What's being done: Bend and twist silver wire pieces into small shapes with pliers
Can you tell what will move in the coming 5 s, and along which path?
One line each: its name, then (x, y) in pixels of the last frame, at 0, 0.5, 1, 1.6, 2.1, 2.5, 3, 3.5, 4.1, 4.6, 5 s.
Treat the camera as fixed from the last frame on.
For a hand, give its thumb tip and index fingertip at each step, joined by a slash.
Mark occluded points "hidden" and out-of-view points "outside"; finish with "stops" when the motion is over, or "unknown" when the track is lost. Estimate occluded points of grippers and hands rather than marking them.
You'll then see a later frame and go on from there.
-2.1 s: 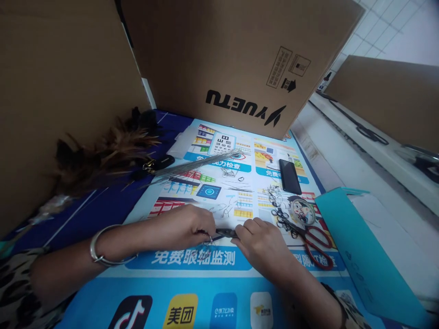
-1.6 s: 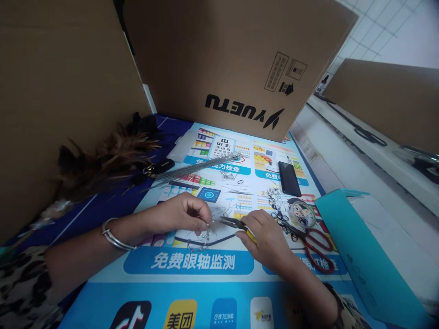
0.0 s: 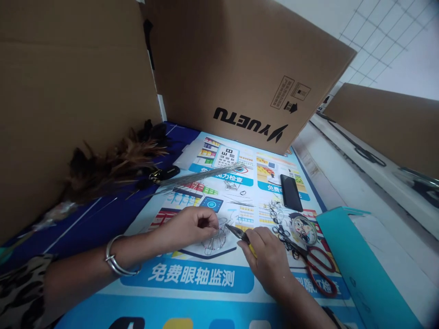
left hand: (217, 230)/(215, 231) (217, 231)/(216, 233) (216, 234)/(215, 235) (218, 234)/(218, 237) (218, 234)/(217, 235) (216, 236)/(215, 236) (217, 239)/(214, 237) (218, 236)/(216, 234) stops

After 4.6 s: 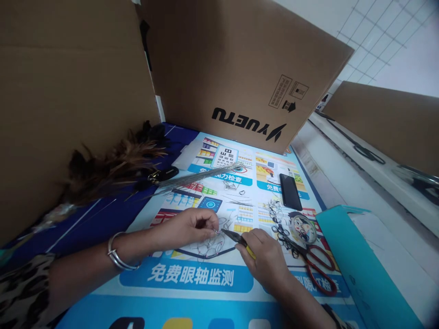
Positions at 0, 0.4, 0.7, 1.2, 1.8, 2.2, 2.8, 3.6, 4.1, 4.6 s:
left hand: (217, 233)/(215, 233) (218, 233)/(219, 236) (218, 232)/(218, 237) (216, 232)/(215, 234) (217, 232)/(218, 234) (218, 229)/(217, 236) (215, 232)/(217, 237) (214, 236)/(215, 242) (213, 232)/(215, 240) (211, 234)/(212, 243)

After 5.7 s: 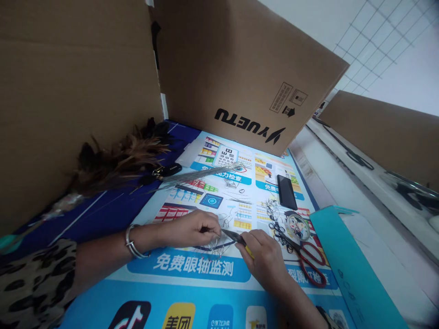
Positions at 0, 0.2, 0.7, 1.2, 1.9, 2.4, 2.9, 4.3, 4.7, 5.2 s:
right hand: (239, 245)/(240, 240) (241, 244)/(241, 238) (241, 248)/(242, 242) (240, 247)/(239, 242) (238, 250)/(238, 243) (238, 250)/(240, 246) stops

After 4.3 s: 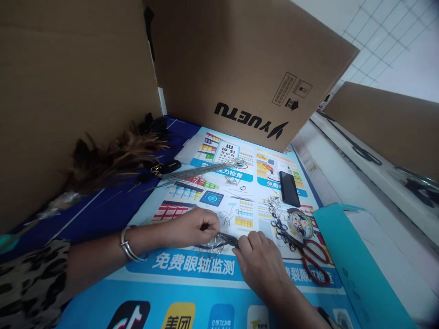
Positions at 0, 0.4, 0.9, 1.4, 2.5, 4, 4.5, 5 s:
yellow-handled pliers: (235, 242) (236, 243) (234, 242) (235, 242) (239, 242) (276, 208) (281, 213) (279, 210)
bent silver wire piece: (215, 241) (216, 241) (215, 241) (215, 241) (219, 237) (248, 204) (247, 207) (249, 203)
left hand: (207, 233)/(210, 239) (208, 234)/(211, 238) (212, 234)/(213, 240) (212, 233)/(211, 239) (219, 230)/(216, 235) (256, 189)/(246, 197) (240, 192)/(240, 200) (236, 190)/(238, 198)
right hand: (237, 249)/(240, 248) (236, 249)/(240, 247) (238, 249)/(241, 246) (237, 248)/(241, 247) (236, 249)/(240, 250) (270, 216)/(268, 212) (278, 222)/(277, 208) (278, 220)/(277, 206)

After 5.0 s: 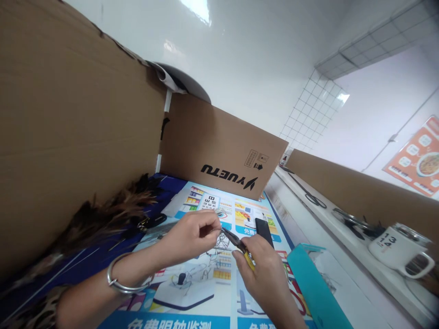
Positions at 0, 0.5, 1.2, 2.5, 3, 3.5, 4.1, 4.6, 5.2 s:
yellow-handled pliers: (240, 245) (239, 245) (236, 241) (223, 239) (219, 243) (212, 251) (210, 256) (210, 255) (211, 258)
bent silver wire piece: (220, 241) (220, 242) (218, 239) (210, 235) (207, 238) (200, 247) (196, 251) (196, 251) (193, 258)
left hand: (212, 233)/(214, 238) (212, 233)/(213, 239) (212, 228)/(214, 234) (206, 227)/(206, 231) (206, 229)/(204, 234) (199, 238)/(197, 241) (195, 242)/(193, 246) (194, 243)/(193, 245) (193, 250)/(192, 253)
right hand: (239, 252)/(239, 243) (241, 251)/(240, 243) (237, 247)/(237, 244) (222, 246)/(225, 244) (217, 249)/(220, 247) (210, 258)/(213, 255) (207, 262)/(211, 261) (208, 260)/(210, 261) (208, 265)/(210, 265)

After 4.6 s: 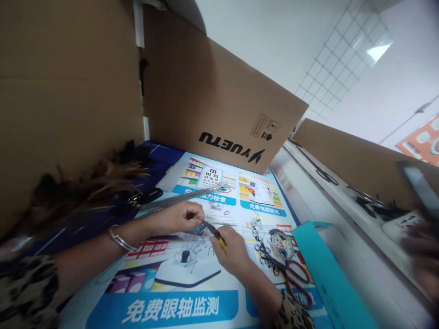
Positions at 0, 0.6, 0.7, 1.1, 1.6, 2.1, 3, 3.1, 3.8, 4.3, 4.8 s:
yellow-handled pliers: (216, 233) (218, 237) (218, 238) (217, 234) (217, 234) (217, 231) (218, 230) (218, 230) (220, 230) (225, 225) (219, 229)
bent silver wire piece: (200, 231) (197, 240) (198, 240) (199, 236) (199, 234) (202, 229) (203, 228) stops
left hand: (197, 223)/(196, 225) (196, 231)/(195, 233) (195, 231)/(195, 234) (195, 228)/(195, 230) (194, 227)/(194, 228) (197, 221)/(197, 223) stops
right hand: (214, 239)/(216, 239) (214, 244)/(216, 244) (214, 244)/(216, 243) (216, 240)/(216, 237) (216, 239)/(217, 238) (217, 237)/(219, 235) (219, 236)/(220, 236) (219, 236)/(219, 235) (218, 236)/(219, 231) (223, 231)/(223, 227) (218, 235)/(219, 229)

